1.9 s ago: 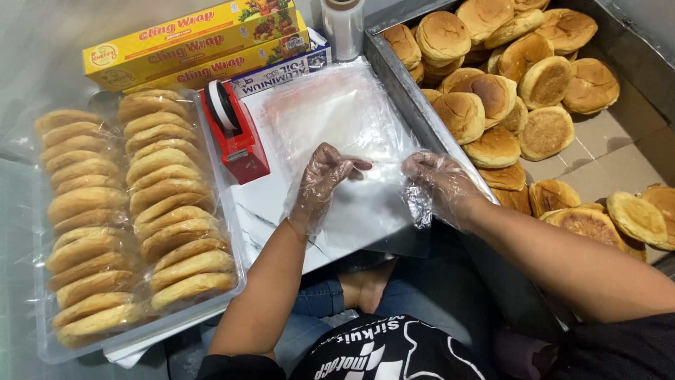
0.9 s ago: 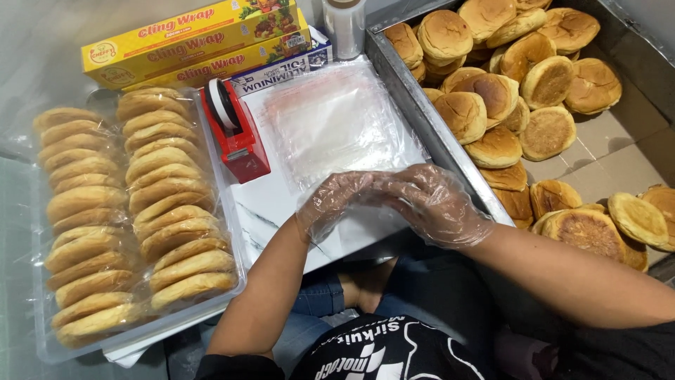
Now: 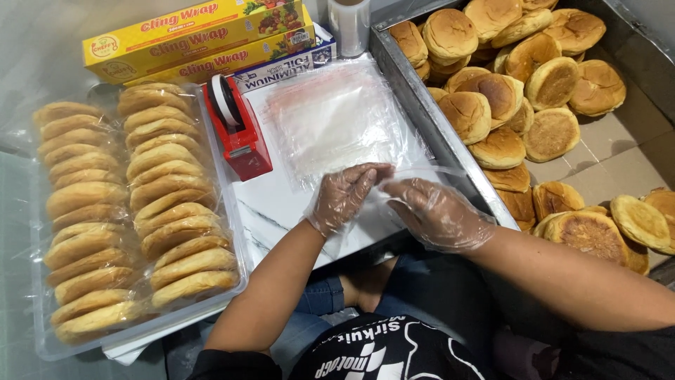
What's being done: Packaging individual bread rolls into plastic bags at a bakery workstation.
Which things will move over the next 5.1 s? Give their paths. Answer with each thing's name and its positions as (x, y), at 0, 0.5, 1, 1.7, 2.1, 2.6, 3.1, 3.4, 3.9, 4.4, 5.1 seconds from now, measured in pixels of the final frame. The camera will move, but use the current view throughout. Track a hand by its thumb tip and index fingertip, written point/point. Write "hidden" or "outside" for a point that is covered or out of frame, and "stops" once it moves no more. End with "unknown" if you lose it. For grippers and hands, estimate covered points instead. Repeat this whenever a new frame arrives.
clear plastic bag: (395, 201) (377, 174) (372, 175) (355, 178) (356, 176) (339, 165) (340, 166) (338, 165) (339, 169) (383, 179) (391, 178)
round golden bread roll: (663, 209) (663, 209) (663, 209) (666, 210) (667, 210) (665, 179) (663, 145) (530, 126) (404, 194) (407, 178) (401, 167)
left hand: (378, 171)/(390, 163) (388, 245)/(410, 230) (419, 154)/(426, 145) (348, 172)/(344, 161) (348, 172)/(341, 171) (331, 151)/(323, 144) (338, 158)/(330, 155) (334, 156)/(328, 153) (348, 161)/(352, 149) (391, 198)/(412, 168) (383, 242)/(403, 206)
right hand: (394, 206)/(386, 192) (382, 220)/(366, 198) (395, 223)/(407, 168) (585, 115)/(595, 88) (661, 198)/outside unknown

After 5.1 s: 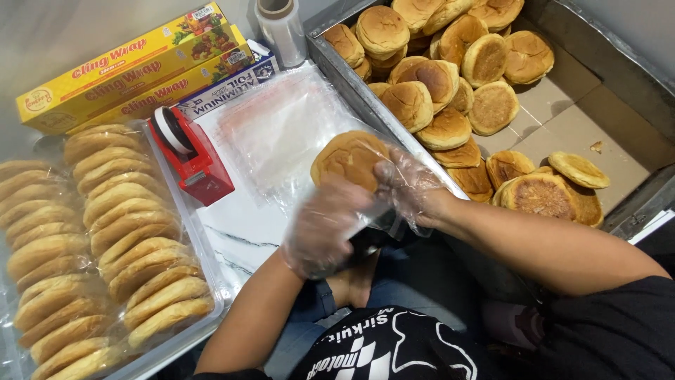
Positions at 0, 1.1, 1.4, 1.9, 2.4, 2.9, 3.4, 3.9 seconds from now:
clear plastic bag: (348, 177) (323, 172) (324, 173) (312, 154) (349, 165) (348, 176) (333, 181) (333, 181)
round golden bread roll: (351, 166) (314, 171) (315, 172) (303, 154) (345, 171) (348, 185) (334, 186) (334, 187)
left hand: (348, 241)/(360, 202) (297, 165)/(307, 156) (299, 166)/(306, 159) (304, 161)/(296, 146) (316, 166)/(312, 149) (313, 162)/(320, 155) (297, 163)/(307, 166) (289, 162)/(298, 173)
right hand: (374, 164)/(382, 148) (527, 108)/(550, 109) (570, 140)/(583, 132) (389, 166)/(377, 139) (377, 150)/(370, 144) (370, 159)/(366, 155) (360, 177)/(359, 172) (365, 166)/(372, 179)

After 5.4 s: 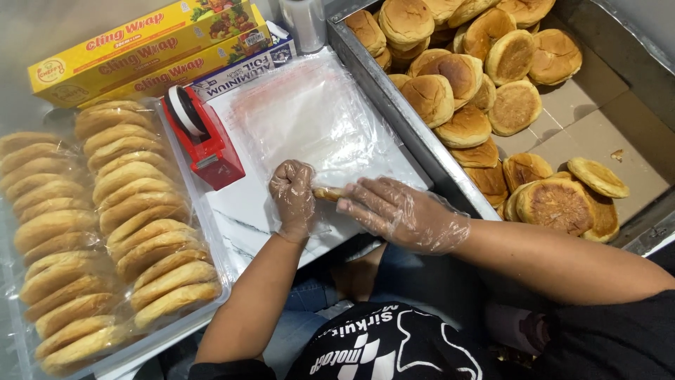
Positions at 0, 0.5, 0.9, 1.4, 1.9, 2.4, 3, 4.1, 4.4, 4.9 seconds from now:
clear plastic bag: (340, 190) (340, 192) (362, 162) (351, 176) (347, 185) (362, 194) (368, 201) (371, 231) (373, 234) (369, 214)
round golden bread roll: (335, 194) (342, 194) (362, 158) (351, 172) (347, 180) (362, 191) (367, 198) (372, 232) (373, 235) (368, 211)
left hand: (308, 166)/(295, 182) (300, 155)/(296, 178) (309, 161)/(293, 128) (356, 174)/(356, 150) (349, 173)/(353, 156) (372, 184)/(366, 168) (366, 194)/(366, 175) (378, 226)/(379, 208) (378, 240)/(382, 221) (383, 217)/(379, 194)
right hand: (360, 222)/(340, 204) (369, 214)/(354, 178) (379, 173)/(381, 142) (368, 188)/(366, 161) (366, 203)/(363, 197) (370, 186)/(375, 174) (376, 151)/(371, 158) (371, 184)/(375, 175) (369, 182)/(376, 182) (380, 168)/(384, 153)

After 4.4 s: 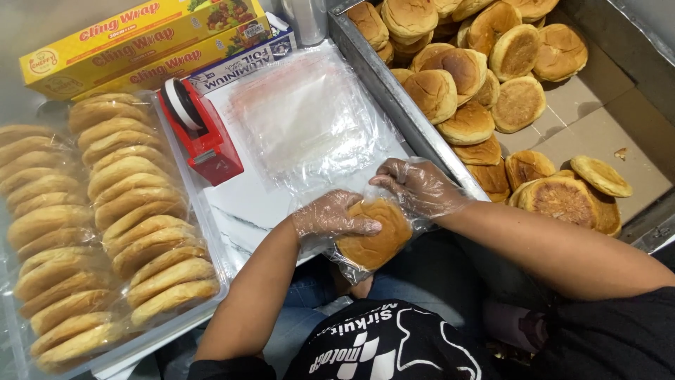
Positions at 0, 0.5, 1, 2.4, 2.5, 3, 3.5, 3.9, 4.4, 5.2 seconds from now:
clear plastic bag: (373, 231) (369, 211) (357, 168) (358, 177) (369, 200) (374, 216) (373, 231) (374, 230) (371, 217) (291, 301)
round golden bread roll: (373, 232) (368, 208) (355, 161) (354, 171) (368, 196) (373, 217) (373, 231) (373, 231) (371, 216) (288, 293)
left hand: (378, 238)/(382, 218) (383, 214)/(380, 191) (356, 149)/(354, 128) (358, 158)/(350, 150) (371, 181)/(364, 168) (374, 200)/(372, 203) (382, 223)/(381, 209) (376, 232)/(379, 215) (369, 205)/(369, 194) (260, 289)/(280, 255)
right hand: (369, 179)/(376, 179) (381, 164)/(385, 149) (382, 149)/(386, 134) (378, 169)/(372, 145) (385, 158)/(379, 132) (393, 141)/(395, 138) (370, 189)/(379, 185) (384, 151)/(385, 152) (380, 164)/(383, 160) (423, 113)/(427, 122)

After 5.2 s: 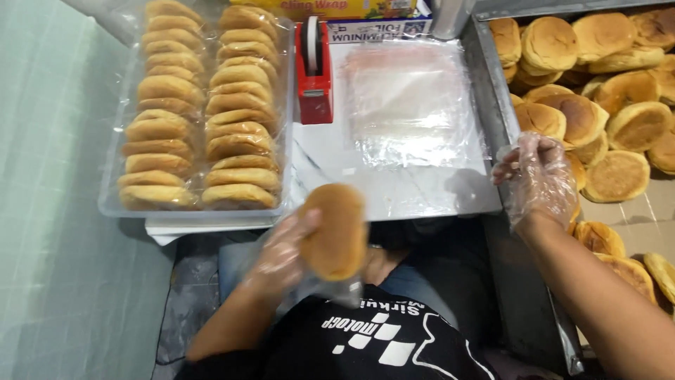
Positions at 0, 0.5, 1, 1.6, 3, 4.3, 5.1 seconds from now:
clear plastic bag: (332, 241) (97, 147) (135, 22) (161, 26) stops
round golden bread roll: (333, 232) (95, 136) (132, 17) (160, 24) stops
clear plastic bag: hidden hidden hidden hidden (408, 114) (459, 149) (445, 167)
left hand: (316, 215)/(338, 200) (79, 148)/(119, 107) (131, 26)/(140, 25) (112, 21)/(131, 53) (411, 124)/(400, 109) (446, 159)/(447, 91) (443, 131)/(443, 130)
right hand: (528, 134)/(527, 145) (524, 134)/(523, 145) (517, 140)/(514, 150) (511, 138)/(507, 150) (498, 144)/(502, 155) (479, 163)/(492, 138) (482, 164)/(493, 153)

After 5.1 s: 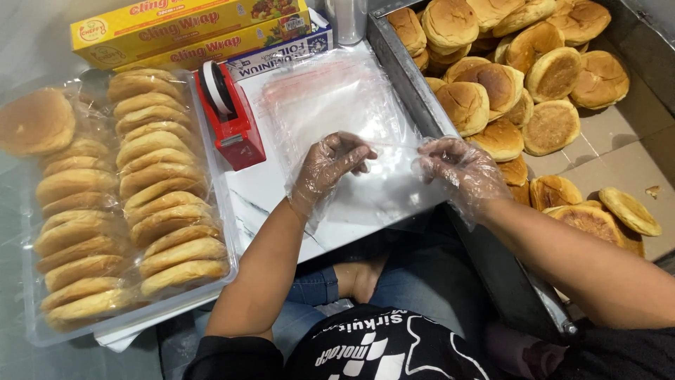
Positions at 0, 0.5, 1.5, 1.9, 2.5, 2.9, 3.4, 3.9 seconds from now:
clear plastic bag: (382, 179) (384, 190) (377, 213) (371, 255) (380, 188) (392, 176) (406, 170) (398, 177)
left hand: (367, 146)/(368, 144) (357, 145)/(352, 149) (377, 162)/(379, 167) (388, 183)/(388, 195) (368, 170)/(399, 141) (373, 157)/(398, 140) (378, 155)/(398, 143) (409, 233)/(404, 172)
right hand: (416, 165)/(423, 151) (419, 169)/(419, 176) (413, 278)/(385, 233) (396, 266)/(375, 237) (418, 162)/(428, 162) (425, 152)/(409, 149) (414, 155)/(397, 146) (403, 196)/(387, 184)

